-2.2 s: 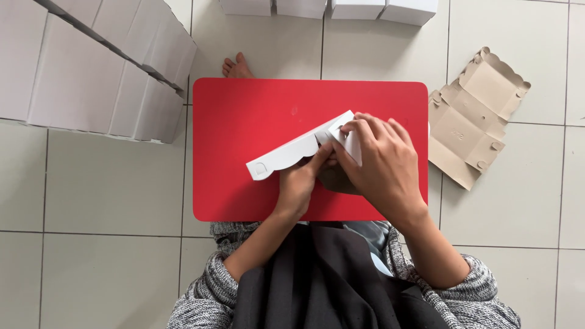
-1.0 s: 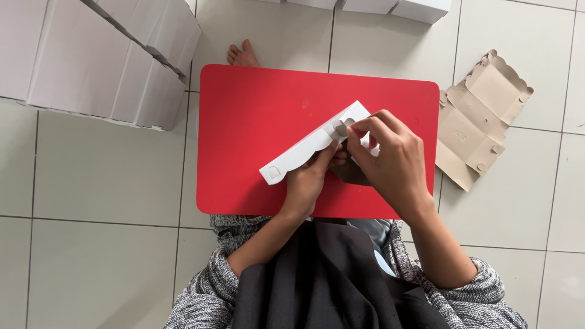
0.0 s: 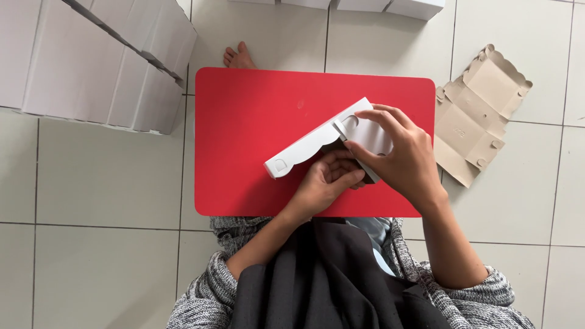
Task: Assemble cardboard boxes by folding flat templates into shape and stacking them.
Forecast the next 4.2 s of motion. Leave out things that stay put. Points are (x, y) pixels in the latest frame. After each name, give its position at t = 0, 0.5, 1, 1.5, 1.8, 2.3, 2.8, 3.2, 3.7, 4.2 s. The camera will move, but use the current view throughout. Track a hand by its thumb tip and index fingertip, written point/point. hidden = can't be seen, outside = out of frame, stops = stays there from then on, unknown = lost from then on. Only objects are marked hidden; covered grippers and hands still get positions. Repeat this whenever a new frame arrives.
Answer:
white cardboard box with brown interior: (336, 139) (338, 134) (339, 131) (338, 130) (335, 129) (331, 136) (341, 194) (327, 167) (332, 150) (332, 130)
left hand: (363, 176)/(359, 155) (355, 162)/(360, 162) (353, 161)/(357, 162) (352, 159)/(356, 160) (354, 156)/(358, 157) (279, 183)/(276, 179) (323, 166)/(322, 134) (311, 148)/(331, 135) (342, 173)/(307, 100) (317, 168)/(316, 138)
right hand: (348, 144)/(358, 113) (372, 159)/(381, 154) (376, 153)/(378, 158) (374, 152)/(375, 155) (364, 157)/(370, 159) (386, 144)/(393, 123) (347, 159)/(347, 132) (338, 223)/(323, 180) (352, 203)/(380, 134) (365, 151)/(369, 144)

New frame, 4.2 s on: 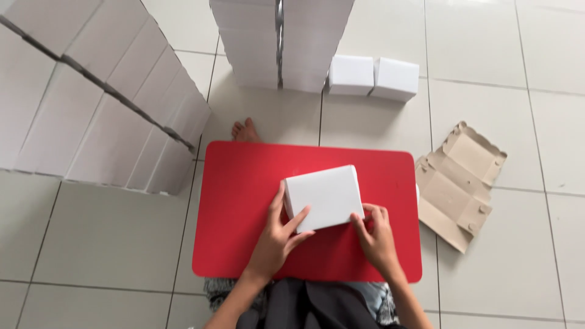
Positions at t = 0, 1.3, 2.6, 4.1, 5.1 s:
white cardboard box with brown interior: (324, 197) outside hidden hidden hidden
white cardboard box with brown interior: (460, 185) (460, 185) (460, 185) (561, 179) (322, 197)
left hand: (310, 233)/(308, 205) outside (402, 158)/(425, 125) (434, 190)/(446, 197) (312, 280)/(320, 246)
right hand: (354, 217)/(359, 210) outside (427, 191)/(454, 172) outside (340, 258)/(334, 236)

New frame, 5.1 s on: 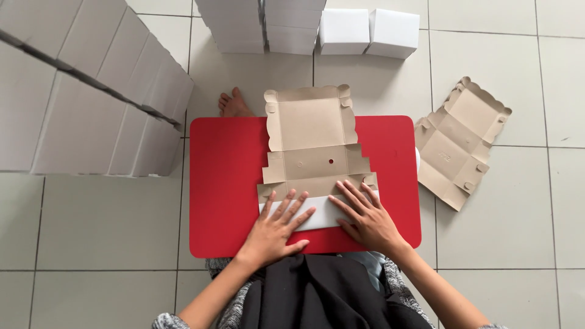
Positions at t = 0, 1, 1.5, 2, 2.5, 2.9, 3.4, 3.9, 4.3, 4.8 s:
white cardboard box with brown interior: (315, 160) (319, 194) (319, 184) (316, 181) (317, 179) (326, 179) (350, 165) (318, 170) (303, 163) (297, 162)
left hand: (309, 243)/(316, 209) (283, 194)/(261, 176) (319, 182)/(295, 150) (319, 179)/(309, 147) (313, 170)/(304, 143) (300, 135)/(300, 132) (355, 172)/(341, 155) (348, 190)/(338, 189) (340, 192)/(343, 186) (350, 199)/(349, 187)
right hand: (337, 220)/(330, 198) (358, 192)/(367, 184) (332, 165)/(345, 136) (314, 158)/(317, 145) (324, 165)/(323, 145) (361, 157)/(374, 142) (380, 163)/(389, 164) (361, 187)/(368, 192) (352, 185)/(355, 190) (341, 186)/(352, 189)

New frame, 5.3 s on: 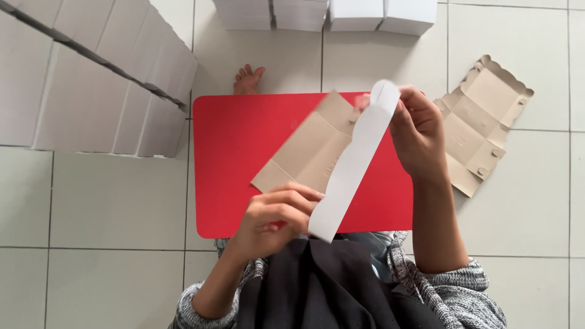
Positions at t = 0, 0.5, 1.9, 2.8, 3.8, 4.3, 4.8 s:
white cardboard box with brown interior: (329, 155) (315, 161) (309, 172) (310, 164) (322, 131) (318, 131) (300, 130)
left hand: (314, 224)/(308, 229) (339, 217)/(337, 161) (311, 184)/(320, 194) (336, 204)/(331, 186) (304, 227)/(306, 185) (335, 188)/(339, 165) (324, 176)/(331, 154)
right hand: (393, 100)/(375, 100) (356, 157)/(355, 160) (349, 181)/(350, 192) (341, 176)/(338, 185) (351, 183)/(352, 161) (416, 124)/(423, 112) (348, 177)/(353, 170)

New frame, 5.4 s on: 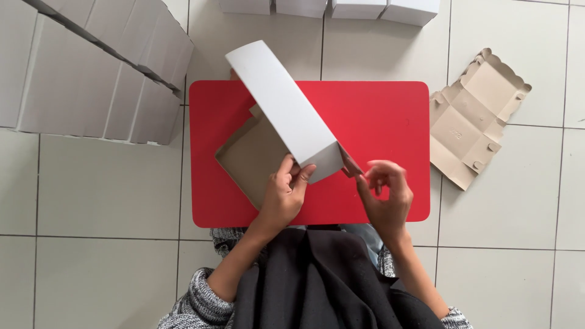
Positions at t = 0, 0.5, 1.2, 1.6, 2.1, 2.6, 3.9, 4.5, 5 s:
white cardboard box with brown interior: (282, 128) (284, 130) (286, 135) (288, 122) (280, 119) (275, 122) (328, 153) (320, 150) (324, 149)
left hand: (315, 168)/(310, 162) (314, 178)/(320, 177) (319, 200)/(336, 159) (321, 178)/(318, 161) (313, 155)/(313, 142) (312, 162)/(310, 152) (364, 229)/(362, 190) (338, 160)/(338, 165) (293, 115)/(313, 133)
right hand: (360, 174)/(379, 167) (336, 176)/(337, 178) (326, 175)/(340, 162) (338, 156)/(342, 156) (334, 150)/(332, 152) (326, 153)/(323, 155) (376, 164)/(367, 120) (337, 177)/(377, 126) (333, 175)/(362, 125)

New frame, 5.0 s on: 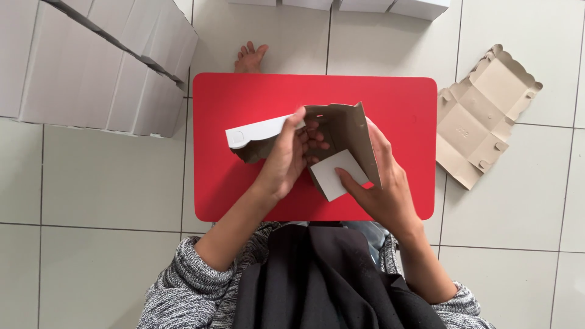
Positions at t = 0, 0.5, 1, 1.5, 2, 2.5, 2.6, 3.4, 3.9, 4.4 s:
white cardboard box with brown interior: (329, 144) (329, 140) (320, 148) (315, 150) (306, 150) (313, 147) (313, 145) (319, 144) (328, 136) (324, 132)
left hand: (298, 109)/(318, 128) (307, 120)/(312, 127) (328, 142)/(322, 134) (325, 143)/(330, 134) (333, 142)/(329, 139) (348, 178)/(348, 167) (352, 176)/(353, 166) (343, 164)/(345, 167) (352, 158)/(352, 164) (336, 147)/(342, 160)
right hand: (338, 171)/(370, 120) (380, 134)/(367, 114) (338, 169)/(346, 135) (343, 139)/(343, 141) (331, 145)/(334, 141) (329, 151)/(328, 131) (332, 150)/(333, 124) (349, 166)/(358, 154) (363, 150)/(370, 160) (345, 165)/(352, 152)

